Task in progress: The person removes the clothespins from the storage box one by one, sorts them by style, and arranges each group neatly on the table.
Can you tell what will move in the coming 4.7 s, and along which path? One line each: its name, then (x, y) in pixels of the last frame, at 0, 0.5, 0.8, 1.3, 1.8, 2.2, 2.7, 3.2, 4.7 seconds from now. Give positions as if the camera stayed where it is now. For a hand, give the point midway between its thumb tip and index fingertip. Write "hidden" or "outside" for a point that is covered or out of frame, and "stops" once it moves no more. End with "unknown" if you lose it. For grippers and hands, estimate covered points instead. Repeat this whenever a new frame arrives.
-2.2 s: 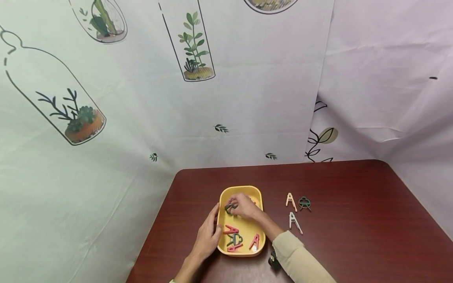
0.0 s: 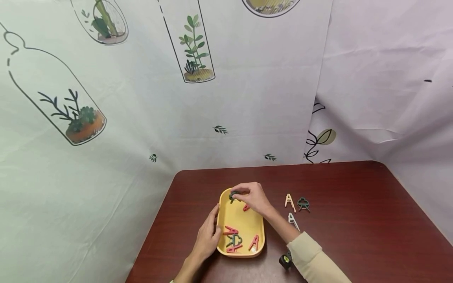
dark green clover-shaped clothespin: (234, 196) (251, 192) (266, 192) (292, 199) (305, 211) (308, 221) stops
right hand: (228, 196) (246, 191) (263, 191) (290, 198) (304, 209) (304, 216) (305, 218) (306, 216) (298, 200)

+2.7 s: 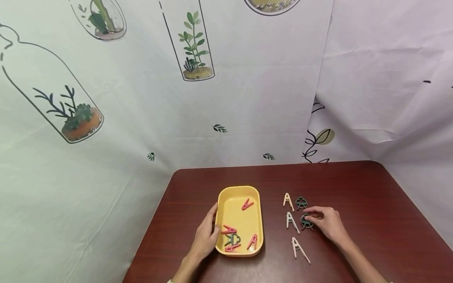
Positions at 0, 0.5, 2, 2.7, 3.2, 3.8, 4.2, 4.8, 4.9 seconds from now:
right hand: (304, 218) (304, 215) (297, 199) (252, 204) (232, 230) (231, 237) (230, 240) stops

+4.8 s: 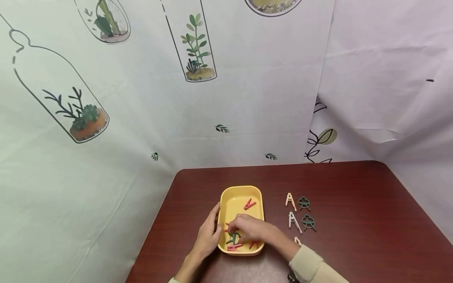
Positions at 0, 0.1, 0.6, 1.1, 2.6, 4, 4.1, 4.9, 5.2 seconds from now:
dark green clover-shaped clothespin: (234, 237) (234, 237) (231, 234) (231, 225) (231, 206) (290, 206) (297, 210) (315, 242) (315, 244)
right hand: (231, 243) (231, 243) (230, 238) (228, 229) (231, 207) (288, 204) (295, 207) (310, 236) (311, 239)

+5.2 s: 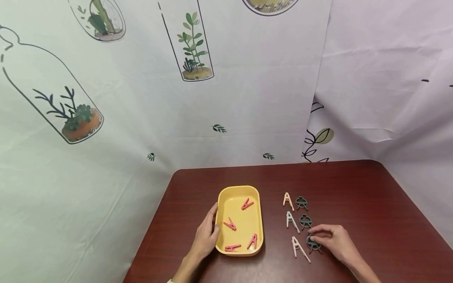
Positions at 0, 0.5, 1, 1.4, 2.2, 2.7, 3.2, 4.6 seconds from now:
right hand: (309, 239) (310, 239) (317, 219) (315, 204) (284, 193) (249, 198) (232, 205) (228, 227)

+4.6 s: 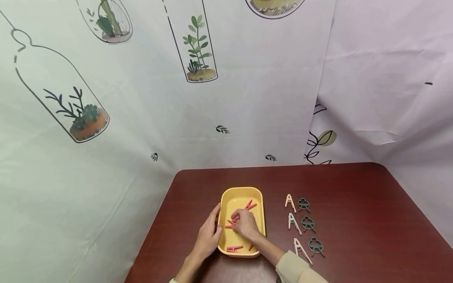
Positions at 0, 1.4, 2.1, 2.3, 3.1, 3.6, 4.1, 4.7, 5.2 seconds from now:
red clothespin: (231, 224) (233, 209) (233, 206) (233, 205) (237, 200) (261, 195) (289, 195) (321, 192) (323, 193)
right hand: (230, 228) (230, 210) (230, 208) (230, 206) (237, 201) (264, 197) (295, 197) (329, 190) (329, 189)

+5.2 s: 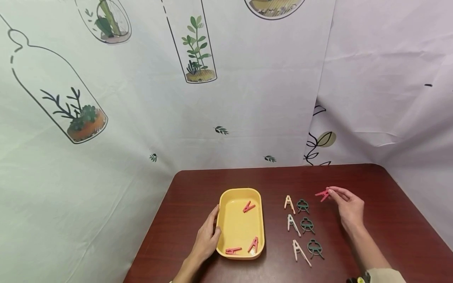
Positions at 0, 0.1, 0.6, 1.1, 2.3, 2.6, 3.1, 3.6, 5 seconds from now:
red clothespin: (323, 194) (323, 194) (316, 199) stops
right hand: (329, 190) (328, 190) (315, 193) (312, 193) (292, 182) (267, 189) (240, 202) (240, 201) (237, 206)

